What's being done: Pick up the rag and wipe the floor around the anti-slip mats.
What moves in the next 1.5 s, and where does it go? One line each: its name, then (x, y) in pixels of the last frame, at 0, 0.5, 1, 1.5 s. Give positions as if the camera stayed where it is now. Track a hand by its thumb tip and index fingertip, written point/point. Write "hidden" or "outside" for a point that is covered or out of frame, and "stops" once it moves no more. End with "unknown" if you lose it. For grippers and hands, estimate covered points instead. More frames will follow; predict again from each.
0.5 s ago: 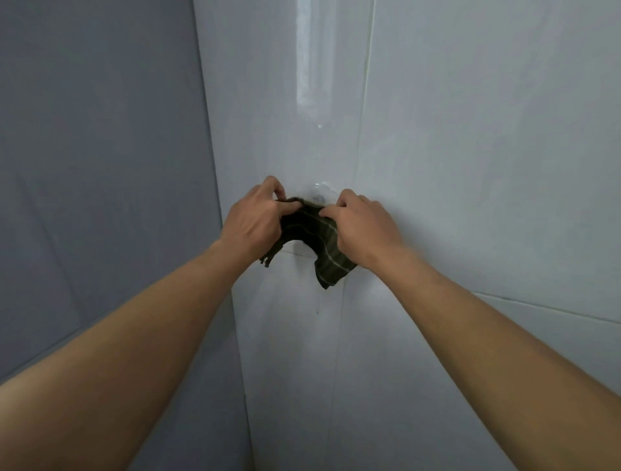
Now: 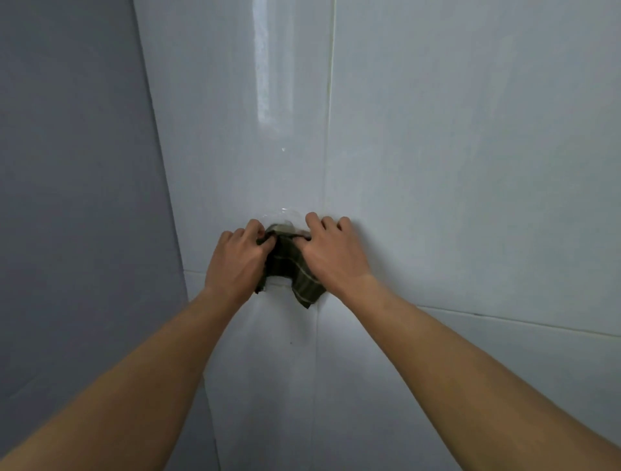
dark green plaid rag: (289, 260) (286, 274) (281, 277) (278, 277)
left hand: (255, 268)/(263, 244) (259, 279)/(273, 254) (253, 271)/(261, 257) (242, 283)/(237, 259)
right hand: (316, 253)/(313, 249) (311, 268)/(301, 247) (310, 286)/(293, 259) (303, 293)/(293, 261)

